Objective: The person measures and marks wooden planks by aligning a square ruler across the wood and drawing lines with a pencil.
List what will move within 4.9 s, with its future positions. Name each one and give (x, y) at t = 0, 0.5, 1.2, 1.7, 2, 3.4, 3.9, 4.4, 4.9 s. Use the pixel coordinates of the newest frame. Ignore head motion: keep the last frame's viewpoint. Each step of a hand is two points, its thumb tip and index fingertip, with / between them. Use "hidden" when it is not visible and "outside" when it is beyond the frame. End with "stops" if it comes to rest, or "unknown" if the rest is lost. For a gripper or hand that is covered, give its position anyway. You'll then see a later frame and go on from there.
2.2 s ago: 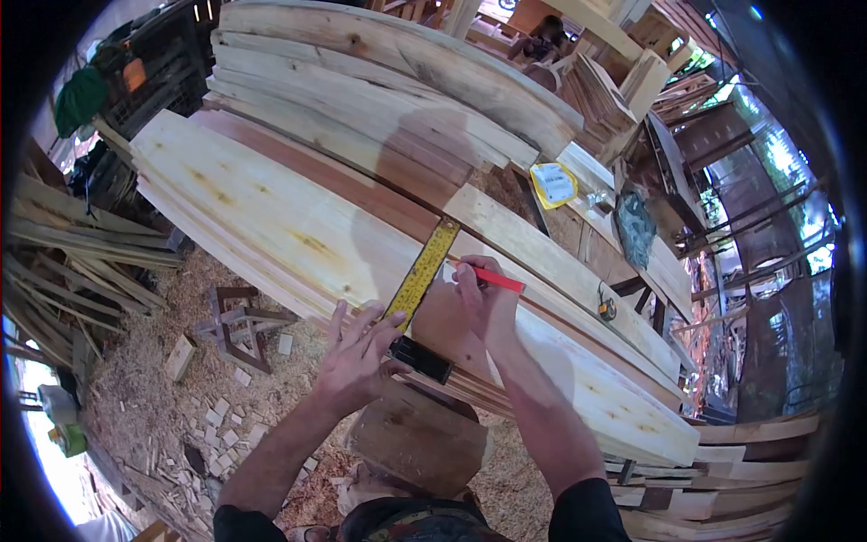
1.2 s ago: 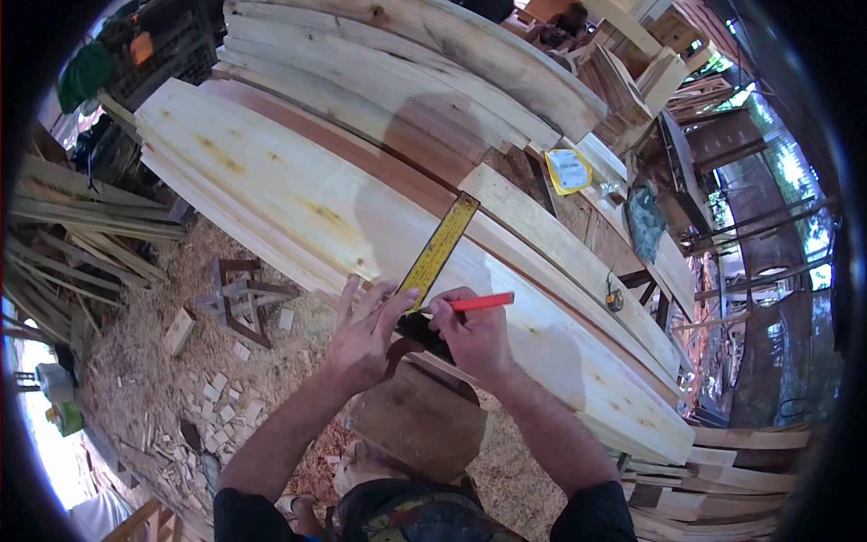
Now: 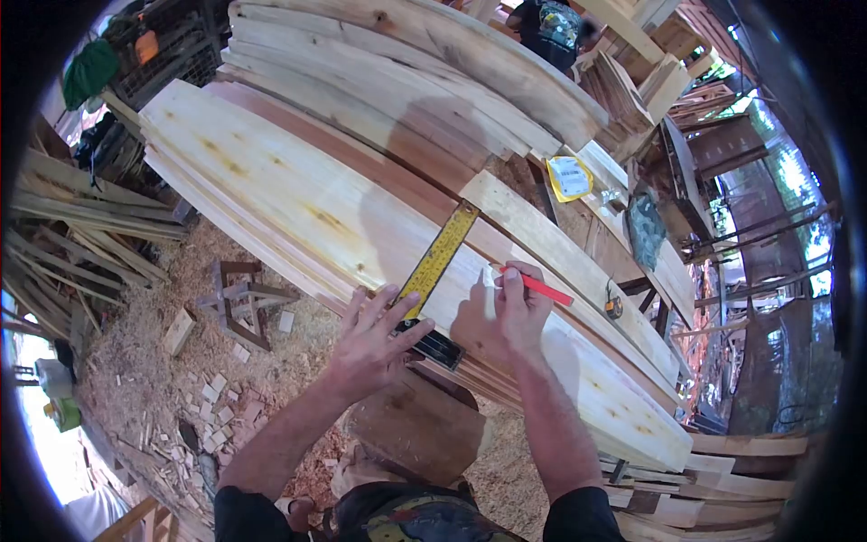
red carpenter pencil: (538, 287) (540, 286) (540, 285) (540, 286) (539, 287) (425, 260) (457, 217) stops
right hand: (511, 270)/(507, 266) (513, 269)/(508, 265) (514, 270)/(510, 263) (514, 271)/(510, 265) (514, 271)/(510, 266) (398, 288)/(403, 285) (433, 239)/(437, 235) (445, 222)/(449, 219) (439, 230)/(444, 228)

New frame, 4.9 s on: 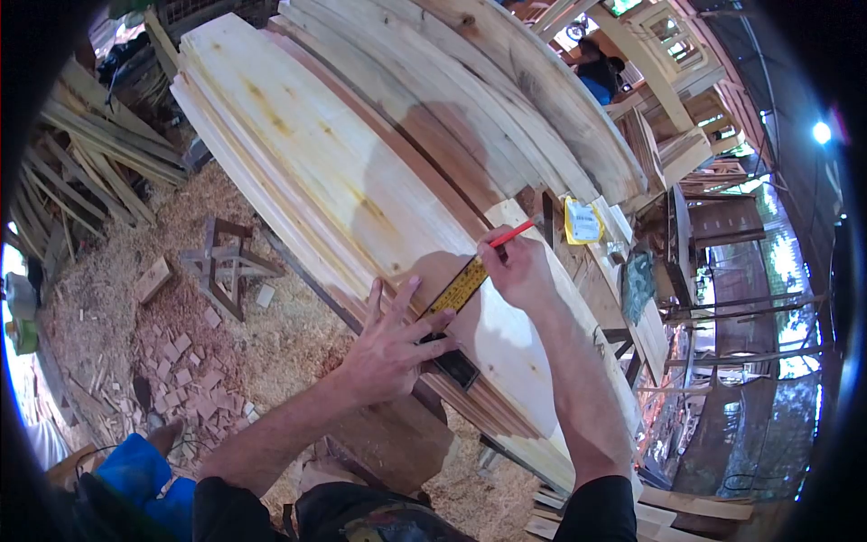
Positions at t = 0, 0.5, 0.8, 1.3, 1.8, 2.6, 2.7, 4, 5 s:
yellow try square with black handle: (459, 291) (460, 287) (461, 288) (495, 366) (562, 339) (573, 344) (574, 344) (576, 342) (563, 331)
red carpenter pencil: (505, 237) (502, 272) (565, 366) (562, 457) (595, 490) (610, 449) (608, 449) (612, 450) (619, 479)
left hand: (423, 361)/(453, 346) (427, 364)/(452, 344) (421, 365)/(452, 340) (470, 448)/(500, 425) (548, 402)/(565, 382) (565, 370)/(559, 360) (565, 370)/(559, 360) (563, 369)/(560, 360) (547, 365)/(547, 345)
right hand: (483, 249)/(487, 248) (462, 287)/(459, 287) (531, 374)/(524, 369) (548, 457)/(531, 450) (592, 482)/(583, 476) (604, 451)/(602, 445) (603, 450)/(601, 444) (604, 448)/(607, 442) (625, 471)/(615, 469)

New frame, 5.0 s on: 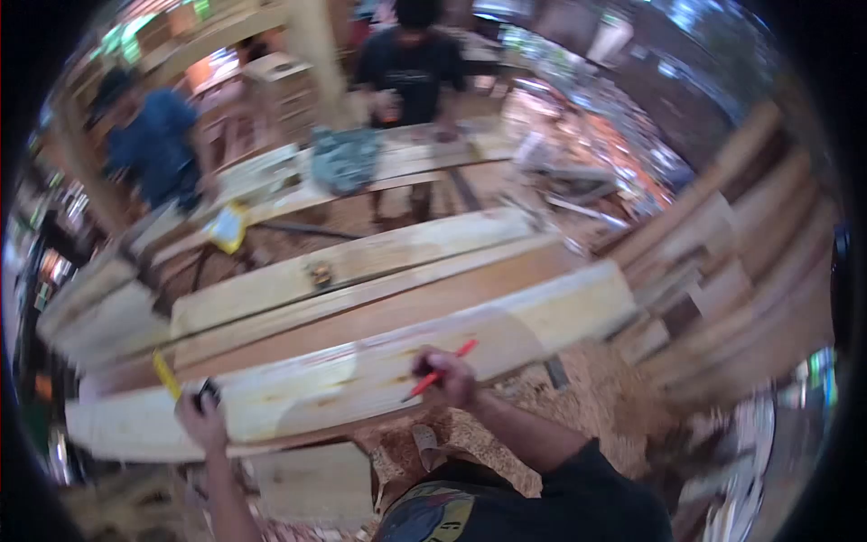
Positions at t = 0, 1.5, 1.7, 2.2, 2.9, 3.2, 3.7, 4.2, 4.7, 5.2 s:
yellow try square with black handle: (172, 383) (177, 401) (210, 365) (340, 267) (375, 263) (383, 262) stops
red carpenter pencil: (442, 370) (491, 318) (514, 267) (506, 259) (491, 253) (479, 257) (477, 259) (490, 238) (536, 271) (538, 301)
long narrow wooden strip: (318, 312) (318, 312) (318, 312) (318, 312) (318, 312) (306, 292) (293, 307) (274, 291) (350, 336) (413, 358)
left hand: (206, 398)/(192, 390) (223, 393)/(203, 388) (274, 348)/(249, 346) (404, 245)/(375, 239) (433, 245)/(414, 234) (393, 279)/(385, 268) (339, 305)/(337, 300) (326, 294)/(319, 285) (331, 352)/(323, 333) (344, 390)/(333, 354)
right hand: (431, 359)/(414, 370) (475, 334)/(454, 325) (500, 280)/(489, 276) (511, 264)/(506, 258) (495, 258)/(489, 246) (482, 258)/(479, 247) (485, 257)/(481, 249) (497, 243)/(491, 233) (536, 277)/(527, 266) (543, 301)/(537, 289)

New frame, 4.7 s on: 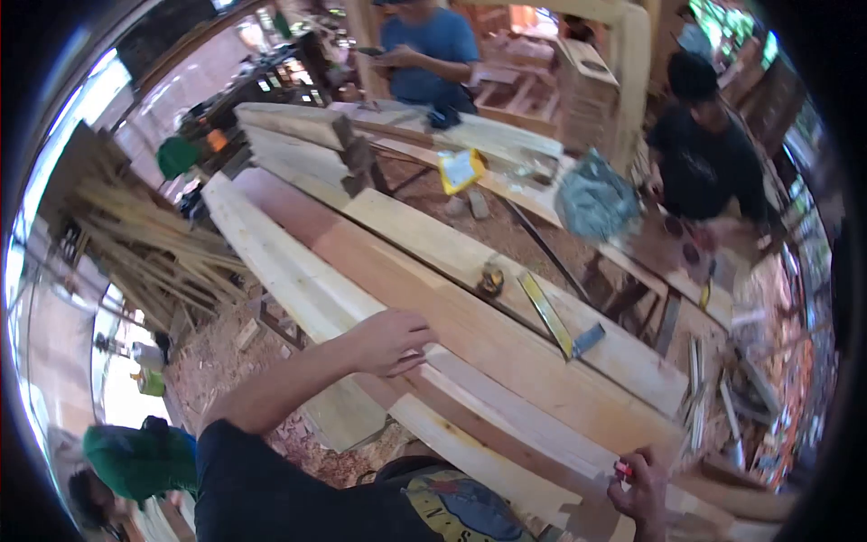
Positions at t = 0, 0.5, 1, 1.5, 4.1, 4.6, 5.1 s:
red carpenter pencil: (623, 472) (594, 493) outside outside hidden hidden hidden
wide pale plank with yellow knots: (413, 413) (413, 413) (413, 413) (455, 459) hidden hidden (433, 321)
long narrow wooden strip: (440, 369) (483, 420) (518, 440) (550, 464) hidden hidden (422, 264)
left hand: (419, 360)/(429, 342) (401, 390)/(422, 360) (383, 415)/(419, 346) (391, 412)/(442, 361) unknown
right hand: (618, 476)/(623, 460) (598, 497)/(607, 484) outside outside unknown

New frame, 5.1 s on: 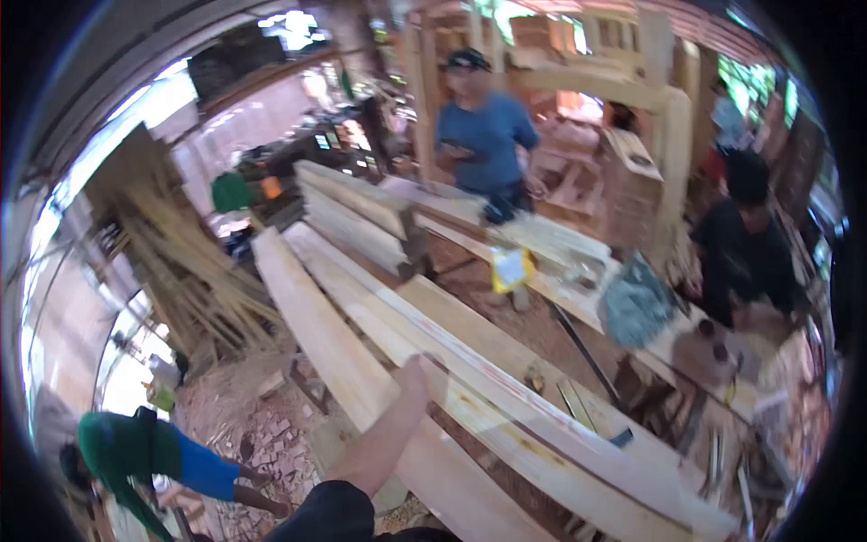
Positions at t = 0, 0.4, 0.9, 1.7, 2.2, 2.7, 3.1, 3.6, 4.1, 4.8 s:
red carpenter pencil: hidden (724, 529) (698, 536) (698, 531) (704, 535) (699, 531) (698, 532) (699, 534) hidden hidden
wide pale plank with yellow knots: (467, 413) (519, 462) (505, 484) (515, 474) (523, 475) (518, 471) (513, 470) (499, 457) (447, 405) (451, 405)
long narrow wooden strip: (481, 378) (551, 442) (541, 466) (547, 456) (556, 459) (552, 457) (546, 453) (523, 432) (459, 381) (463, 380)
left hand: (417, 350)/(422, 352) (495, 402)/(507, 372) (491, 429)/(512, 406) (478, 452)/(527, 410) (487, 455)/(545, 423) (478, 448)/(535, 418) stops
right hand: (739, 539)/(735, 533) (719, 526)/(710, 530) (690, 539)/outside (694, 524)/(682, 533) (702, 526)/outside (698, 522)/outside (696, 523)/outside (699, 527)/outside (694, 526)/(696, 530) (694, 529)/(695, 534)

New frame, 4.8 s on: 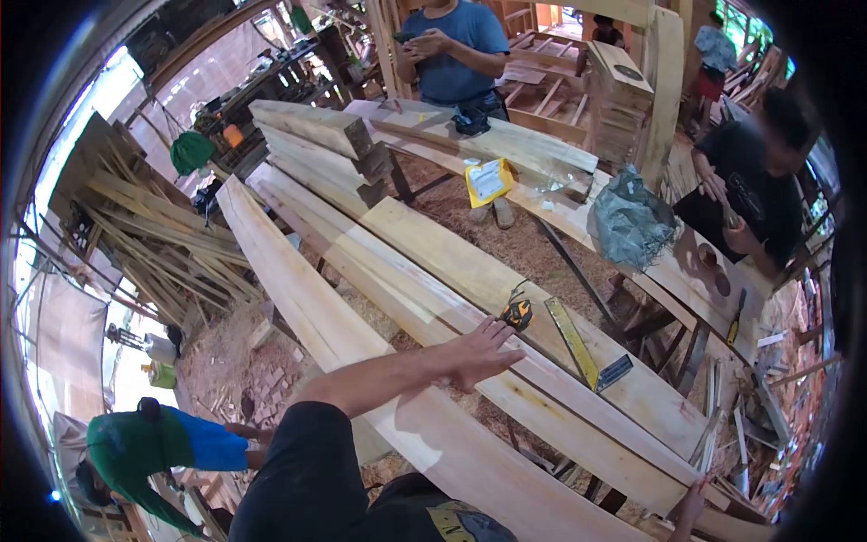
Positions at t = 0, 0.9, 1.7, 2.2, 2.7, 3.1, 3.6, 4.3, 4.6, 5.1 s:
yellow try square with black handle: (577, 350) (577, 350) (577, 350) (577, 350) (577, 350) (577, 350) (581, 349) (586, 321) (622, 372) (588, 500)
red carpenter pencil: hidden (701, 488) (712, 496) (721, 502) (607, 507) (613, 496) (596, 382) (595, 356) (608, 457) outside
wide pale plank with yellow knots: (436, 336) (445, 340) (441, 335) (459, 356) stops
long narrow wooden strip: (447, 308) (458, 318) (456, 314) (478, 328) stops
left hand: (470, 392)/(524, 350) (476, 396)/(525, 354) (480, 400)/(524, 354) (454, 385)/(452, 360) (448, 387)/(441, 383) (444, 389)/(443, 380) (435, 387)/(434, 384) (443, 388)/(436, 390) (440, 410)/(434, 403) (432, 407)/(430, 402)
right hand: (696, 478)/(697, 483) (695, 480)/(692, 497) (697, 478)/(701, 482) (738, 494)/(736, 478) (609, 490)/(612, 483) (616, 481)/(617, 476) (594, 387)/(603, 370) (595, 354)/(604, 342) (599, 439)/(621, 433) (555, 536)/(573, 538)

